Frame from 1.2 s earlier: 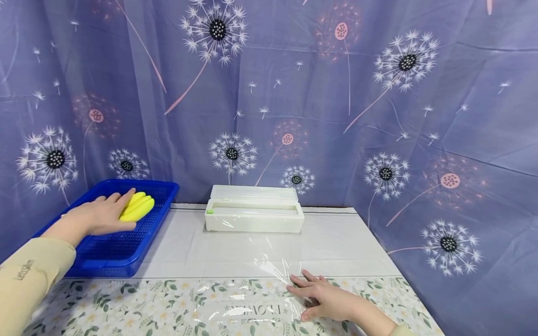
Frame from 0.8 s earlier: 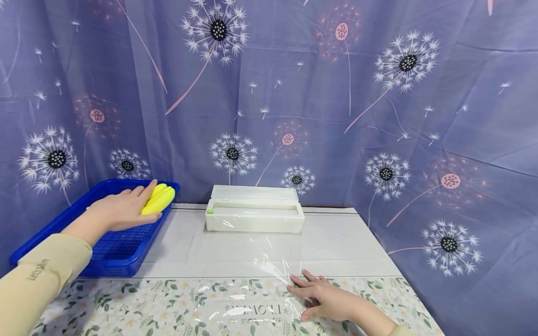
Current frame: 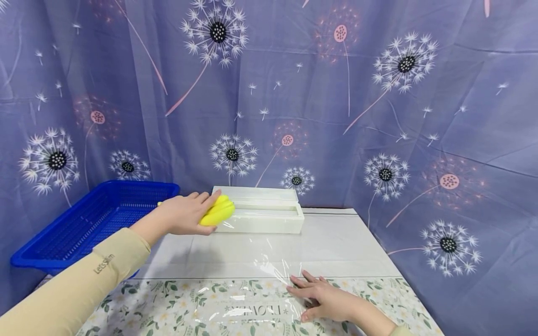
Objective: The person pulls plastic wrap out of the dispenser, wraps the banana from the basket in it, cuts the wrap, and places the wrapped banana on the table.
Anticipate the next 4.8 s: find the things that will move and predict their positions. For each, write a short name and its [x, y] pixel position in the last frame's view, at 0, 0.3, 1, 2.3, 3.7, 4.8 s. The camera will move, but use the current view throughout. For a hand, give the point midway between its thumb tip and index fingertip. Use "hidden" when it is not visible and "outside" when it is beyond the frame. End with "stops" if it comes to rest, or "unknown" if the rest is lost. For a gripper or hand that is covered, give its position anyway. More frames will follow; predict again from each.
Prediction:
yellow banana bunch: [210, 212] [229, 220] [255, 243] [265, 262] [264, 263] [260, 261]
left hand: [222, 210] [240, 219] [266, 244] [277, 265] [265, 269] [207, 313]

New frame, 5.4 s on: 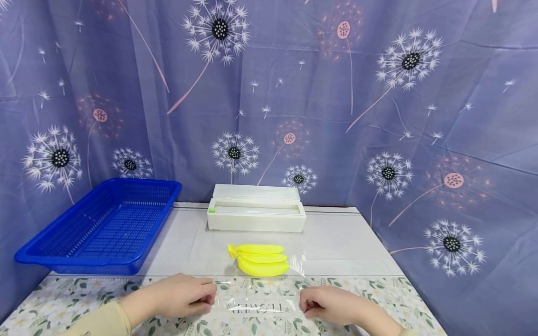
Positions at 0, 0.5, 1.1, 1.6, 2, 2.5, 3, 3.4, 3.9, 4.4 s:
clear plastic wrap sheet: [256, 278] [257, 276] [258, 267] [258, 261] [257, 259] [258, 256] stops
left hand: [212, 308] [212, 304] [212, 286] [213, 274] [214, 265] [217, 255] [219, 252] [220, 249] stops
right hand: [309, 315] [309, 310] [310, 292] [312, 277] [310, 270] [310, 259] [310, 254] [309, 252] [305, 251] [302, 252]

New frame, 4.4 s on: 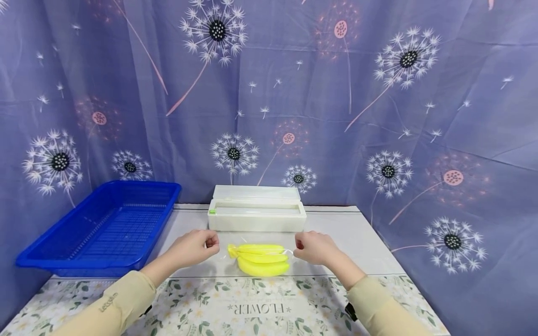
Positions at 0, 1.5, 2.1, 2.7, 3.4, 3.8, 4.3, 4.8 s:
yellow banana bunch: [262, 259] [262, 259] [260, 260] [259, 259] [259, 255] [259, 254] [259, 250] [258, 241]
clear plastic wrap sheet: [258, 253] [257, 251] [258, 248] [258, 247] [258, 239] [258, 237] [258, 235] [257, 232]
left hand: [218, 248] [228, 235] [252, 262] [253, 261] [252, 258] [254, 257] [256, 251] [258, 240]
right hand: [302, 252] [290, 246] [265, 268] [265, 265] [265, 260] [267, 259] [266, 250] [265, 243]

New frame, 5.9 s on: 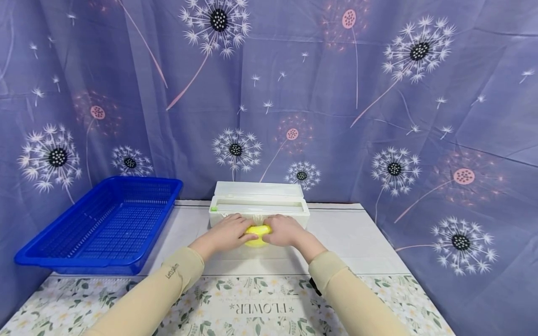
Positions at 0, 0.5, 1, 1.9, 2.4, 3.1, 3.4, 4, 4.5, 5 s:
left hand: [260, 232] [258, 232] [259, 232] [257, 232] [255, 234] [256, 228] [254, 222] [221, 205] [221, 221] [222, 222]
right hand: [267, 235] [267, 234] [266, 235] [266, 231] [264, 234] [264, 228] [265, 221] [261, 226] [257, 225] [242, 221]

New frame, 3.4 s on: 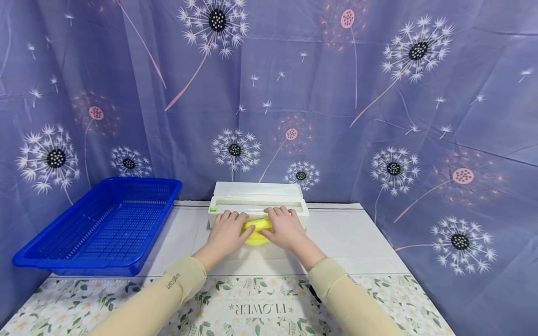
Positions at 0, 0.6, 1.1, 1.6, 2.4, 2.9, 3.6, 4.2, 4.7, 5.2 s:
left hand: [253, 223] [221, 206] [220, 222] [221, 223] [220, 222] [217, 228] [217, 220] stops
right hand: [264, 222] [261, 226] [256, 225] [242, 222] [216, 209] [212, 211] [216, 210] [219, 206] [221, 208] [222, 212]

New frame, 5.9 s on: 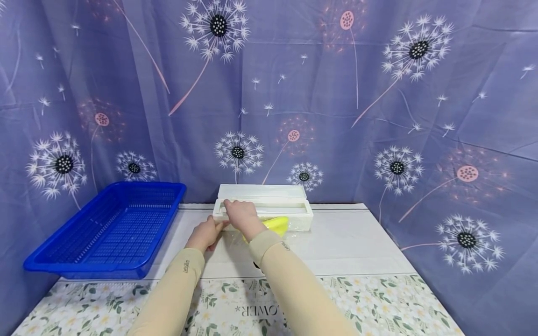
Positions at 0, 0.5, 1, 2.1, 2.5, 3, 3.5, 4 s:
right hand: [232, 211] [234, 209] [235, 209] [238, 209] [240, 207] [242, 208] stops

